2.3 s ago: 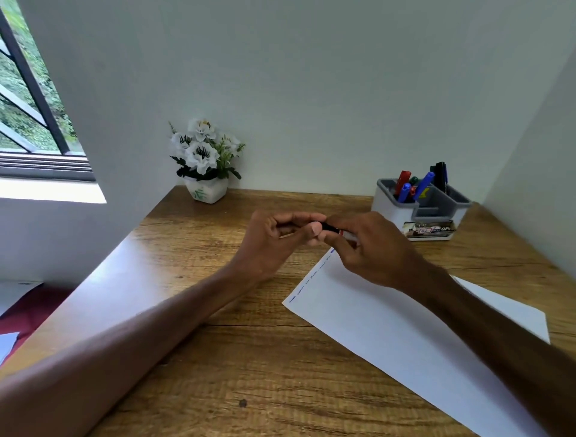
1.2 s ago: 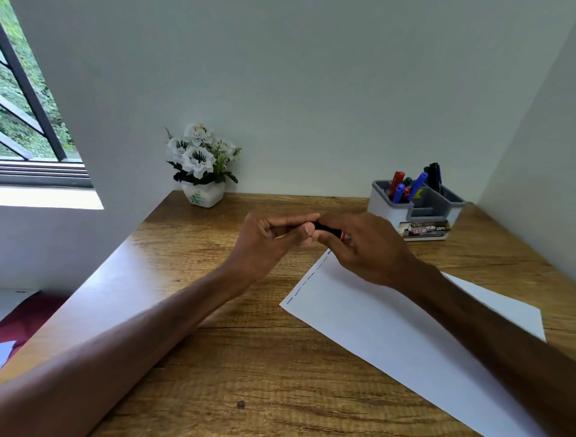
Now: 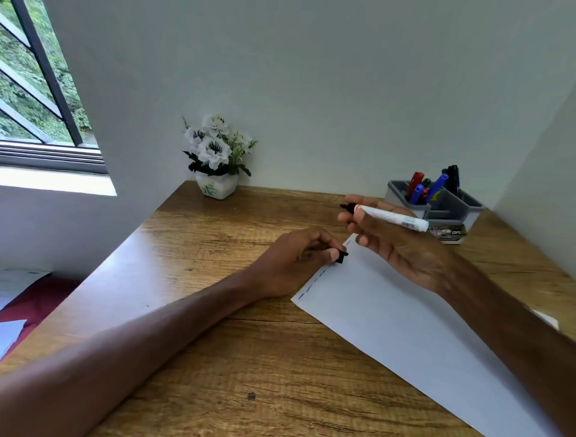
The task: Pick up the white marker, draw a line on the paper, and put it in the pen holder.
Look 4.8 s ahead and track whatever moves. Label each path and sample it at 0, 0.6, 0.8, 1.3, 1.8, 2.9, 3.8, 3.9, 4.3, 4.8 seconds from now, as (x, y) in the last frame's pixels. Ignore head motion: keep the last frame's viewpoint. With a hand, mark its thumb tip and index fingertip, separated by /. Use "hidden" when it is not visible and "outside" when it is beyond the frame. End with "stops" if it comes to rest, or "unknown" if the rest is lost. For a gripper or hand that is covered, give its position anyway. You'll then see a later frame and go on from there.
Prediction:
white marker: (387, 216) (380, 230) (379, 221) (376, 223) (377, 222) (388, 215) (368, 226) (366, 228) (358, 231) (359, 225)
black marker cap: (340, 256) (331, 253) (330, 251) (331, 252) (331, 252) (329, 248) (308, 224) (311, 226) (316, 231) (319, 225)
left hand: (332, 250)/(340, 247) (327, 247)/(330, 245) (325, 245)/(329, 243) (324, 244)/(328, 243) (325, 245)/(328, 243) (325, 241)/(328, 241) (301, 221)/(317, 221) (304, 223)/(320, 222) (310, 226)/(321, 226) (310, 219)/(318, 220)
right hand: (360, 215)/(345, 201) (357, 233)/(353, 231) (356, 232)/(354, 233) (352, 233)/(352, 235) (354, 231)/(354, 233) (362, 219)/(360, 220) (351, 220)/(343, 220) (349, 222)/(340, 222) (341, 234)/(342, 227) (342, 225)/(341, 221)

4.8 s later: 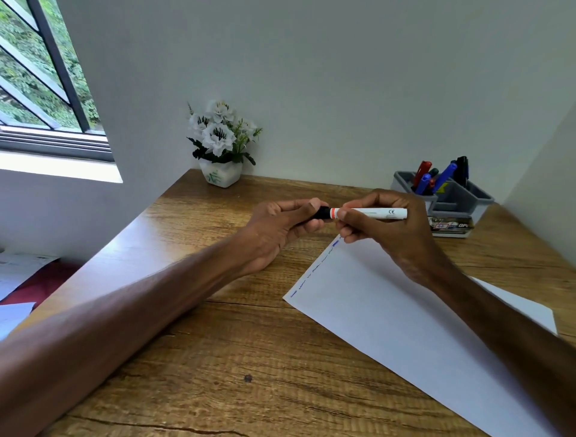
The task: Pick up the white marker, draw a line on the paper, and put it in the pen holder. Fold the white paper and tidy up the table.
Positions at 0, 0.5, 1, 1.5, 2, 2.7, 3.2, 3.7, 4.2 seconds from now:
white marker: (363, 214) (350, 213) (475, 150) (496, 159) (479, 170) (471, 179) (473, 178) (483, 180) (496, 184)
black marker cap: (321, 213) (322, 198) (495, 112) (514, 128) (478, 150) (473, 163) (473, 162) (491, 159) (491, 159)
white sheet of paper: (414, 321) (414, 321) (414, 321) (414, 321) (414, 321) (414, 321) (414, 321) (414, 321) (388, 305)
left hand: (313, 207)/(321, 209) (316, 188)/(317, 191) (395, 178)/(392, 186) (368, 227)/(374, 231) (369, 227)/(375, 231) (369, 227)/(376, 231) (369, 227)/(376, 231) (371, 224)/(375, 230) (326, 227)/(330, 233)
right hand: (345, 213)/(345, 209) (357, 219)/(357, 205) (459, 156)/(509, 107) (483, 163)/(536, 115) (471, 171)/(489, 149) (465, 173)/(477, 182) (475, 173)/(474, 179) (459, 175)/(458, 192) (373, 297)/(375, 258)

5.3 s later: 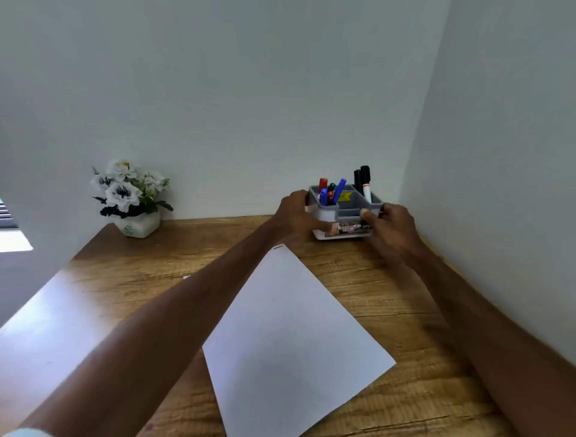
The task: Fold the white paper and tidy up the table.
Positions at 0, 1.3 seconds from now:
white marker: (367, 192) (399, 189)
black marker cap: (365, 175) (396, 173)
grey and white pen holder: (344, 214) (376, 209)
left hand: (334, 228)/(317, 204) (370, 225)/(348, 210)
right hand: (362, 210)/(365, 212) (403, 205)/(405, 218)

